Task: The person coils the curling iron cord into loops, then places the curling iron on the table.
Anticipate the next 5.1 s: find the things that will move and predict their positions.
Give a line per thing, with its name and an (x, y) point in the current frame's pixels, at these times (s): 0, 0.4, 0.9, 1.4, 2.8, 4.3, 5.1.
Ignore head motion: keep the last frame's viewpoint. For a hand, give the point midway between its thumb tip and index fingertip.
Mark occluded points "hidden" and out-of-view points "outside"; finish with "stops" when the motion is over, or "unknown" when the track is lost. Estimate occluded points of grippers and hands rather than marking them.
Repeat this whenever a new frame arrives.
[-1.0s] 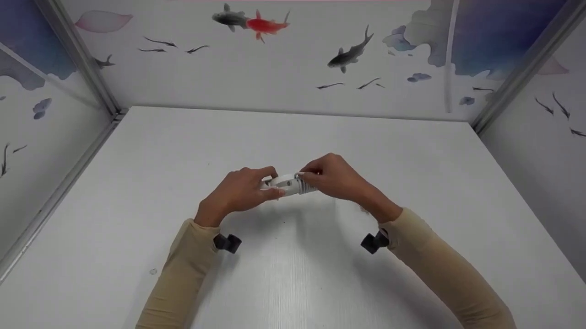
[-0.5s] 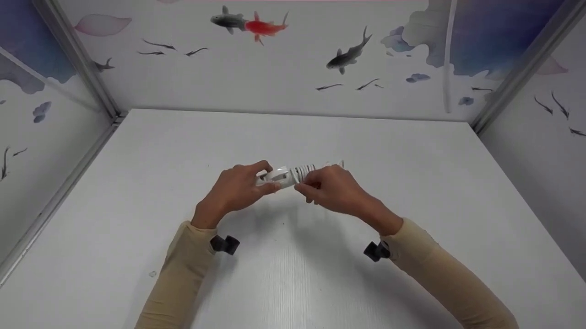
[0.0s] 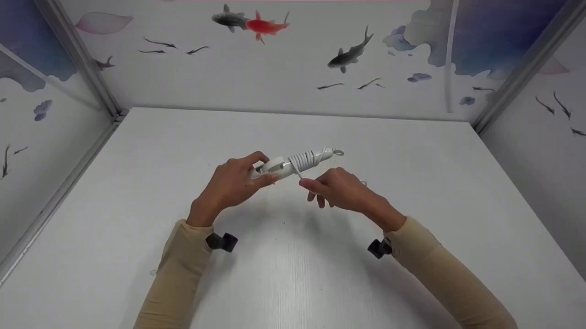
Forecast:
white curling iron with cord: (296, 164) (296, 162) (310, 178) (315, 196) (303, 169) (324, 210) (317, 195)
left hand: (278, 173) (278, 171) (290, 185) (298, 200) (285, 179) (305, 210) (300, 201)
right hand: (309, 195) (307, 193) (319, 182) (316, 179) (307, 192) (325, 200) (318, 185)

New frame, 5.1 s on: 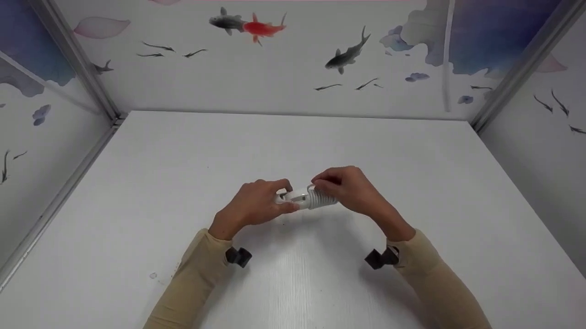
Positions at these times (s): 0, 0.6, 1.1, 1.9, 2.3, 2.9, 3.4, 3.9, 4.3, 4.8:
white curling iron with cord: (316, 196) (306, 173) (304, 173) (305, 191) (303, 190) (309, 180) stops
left hand: (299, 202) (289, 183) (288, 183) (291, 198) (289, 196) (295, 187) (298, 181) (292, 185) stops
right hand: (317, 186) (308, 188) (306, 192) (301, 202) (300, 203) (306, 194) (310, 189) (310, 187) (310, 186) (314, 178)

